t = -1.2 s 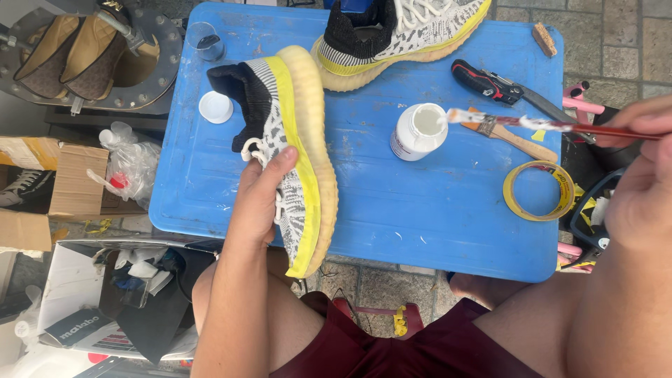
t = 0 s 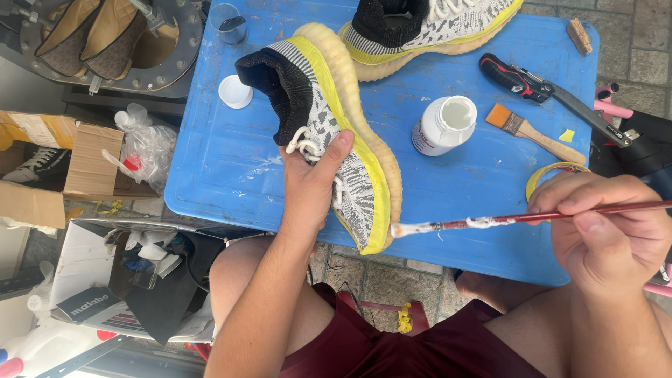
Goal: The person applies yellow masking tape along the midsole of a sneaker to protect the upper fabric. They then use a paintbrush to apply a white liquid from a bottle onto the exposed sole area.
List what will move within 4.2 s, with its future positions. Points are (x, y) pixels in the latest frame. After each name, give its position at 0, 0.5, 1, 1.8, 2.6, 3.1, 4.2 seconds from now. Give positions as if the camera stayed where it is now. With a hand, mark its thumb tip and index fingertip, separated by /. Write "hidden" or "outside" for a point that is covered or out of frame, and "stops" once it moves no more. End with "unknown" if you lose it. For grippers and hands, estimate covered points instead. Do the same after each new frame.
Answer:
black and white sneaker with yellow tape: (323, 131) (322, 132) (323, 131) (309, 128) (302, 126) (296, 126) (297, 126)
thin red-handled paintbrush: (533, 217) (540, 203) (531, 214) (530, 210) (534, 209) (532, 212) (529, 213)
left hand: (346, 137)/(313, 118) (344, 138)/(309, 120) (346, 139)/(304, 120) (338, 138)/(291, 122) (331, 135)/(282, 123) (325, 134)/(278, 122) (325, 135)/(275, 124)
right hand: (588, 213)/(573, 210) (606, 201)/(587, 202) (594, 213)/(577, 210) (583, 212)/(573, 208) (592, 211)/(581, 211) (581, 214)/(570, 211) (585, 214)/(573, 210)

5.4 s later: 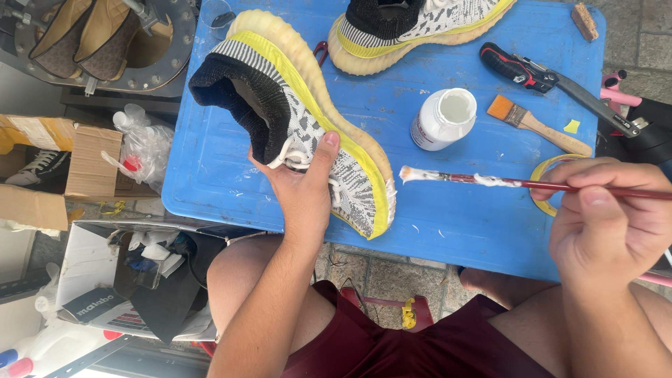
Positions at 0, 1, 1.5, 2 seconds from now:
black and white sneaker with yellow tape: (299, 122) (309, 121) (312, 121) (315, 121)
thin red-handled paintbrush: (538, 185) (534, 185) (522, 199) (532, 199)
left hand: (332, 139)/(272, 123) (344, 146)/(277, 125) (348, 146)/(281, 125) (351, 147)/(281, 124)
right hand: (590, 186)/(580, 187) (580, 190)/(571, 189) (556, 202)/(552, 197) (579, 203)/(572, 197)

